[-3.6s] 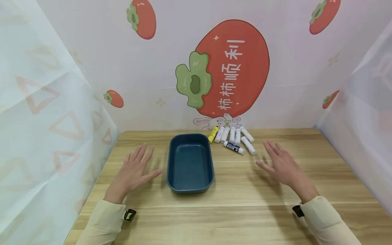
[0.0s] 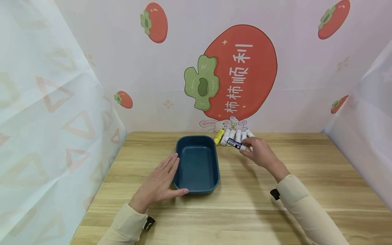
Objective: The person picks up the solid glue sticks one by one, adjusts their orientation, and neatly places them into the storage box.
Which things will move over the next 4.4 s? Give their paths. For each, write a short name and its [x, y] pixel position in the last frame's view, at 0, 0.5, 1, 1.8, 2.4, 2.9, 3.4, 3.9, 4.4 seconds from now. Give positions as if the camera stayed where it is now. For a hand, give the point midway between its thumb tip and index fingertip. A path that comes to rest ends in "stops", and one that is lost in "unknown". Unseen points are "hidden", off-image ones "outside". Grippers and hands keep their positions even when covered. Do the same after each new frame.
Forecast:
glue stick with navy label: [236, 144] [222, 148] [208, 159] [193, 177] [192, 185] [193, 187] stops
right hand: [238, 149] [226, 152] [212, 162] [197, 177] [195, 184] [198, 188] [200, 190] [204, 171] [235, 150]

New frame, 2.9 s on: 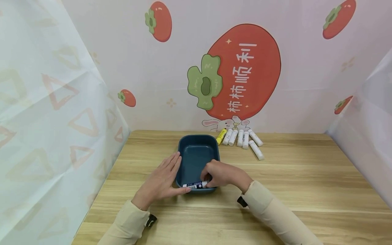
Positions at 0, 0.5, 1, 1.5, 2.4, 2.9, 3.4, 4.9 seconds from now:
white glue stick: [256, 150] [256, 150] [256, 150] [256, 150] [256, 150] [256, 149] [258, 149] [226, 142]
right hand: [200, 187] [202, 189] [206, 170] [237, 150] [256, 153] [257, 157] [259, 155] [229, 147]

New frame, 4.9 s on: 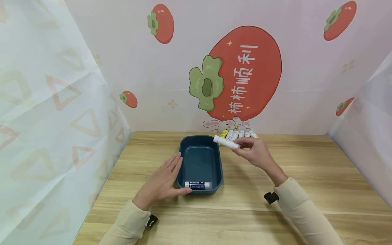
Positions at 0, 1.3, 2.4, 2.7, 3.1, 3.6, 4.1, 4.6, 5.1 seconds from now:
white glue stick: [227, 143] [197, 174] [197, 181] stops
right hand: [230, 147] [200, 173] [201, 183] [202, 183] [201, 178] [213, 161] [236, 148] [252, 143] [260, 142]

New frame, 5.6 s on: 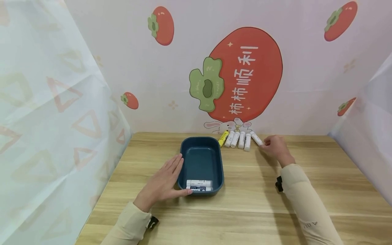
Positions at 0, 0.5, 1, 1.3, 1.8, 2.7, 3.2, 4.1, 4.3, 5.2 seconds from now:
white glue stick: [257, 139] [257, 140] [259, 139] [261, 137] [262, 135] [252, 136] [231, 146] [205, 162] [203, 166] [198, 175]
right hand: [260, 145] [259, 146] [263, 144] [265, 142] [266, 139] [256, 140] [237, 148] [210, 161] [207, 165] [202, 174]

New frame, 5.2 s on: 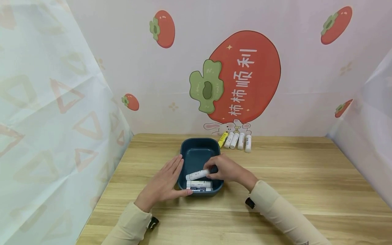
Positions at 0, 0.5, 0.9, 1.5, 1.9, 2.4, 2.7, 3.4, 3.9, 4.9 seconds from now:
white glue stick: [248, 143] [248, 143] [248, 143] [248, 143] [248, 143] [248, 143] [248, 143] [248, 142] [249, 141] [254, 136]
right hand: [202, 174] [204, 179] [206, 181] [209, 164] [230, 143] [246, 141] [249, 147] [247, 151] [251, 152] [258, 138]

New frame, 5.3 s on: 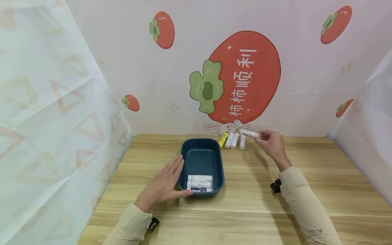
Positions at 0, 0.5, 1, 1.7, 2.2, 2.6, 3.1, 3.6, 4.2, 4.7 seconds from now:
white glue stick: [251, 134] [243, 135] [232, 139] [216, 151] [208, 161] [202, 168] [200, 169] stops
right hand: [254, 136] [247, 137] [237, 141] [221, 152] [211, 161] [205, 167] [202, 169] [204, 173] [206, 174] [209, 163]

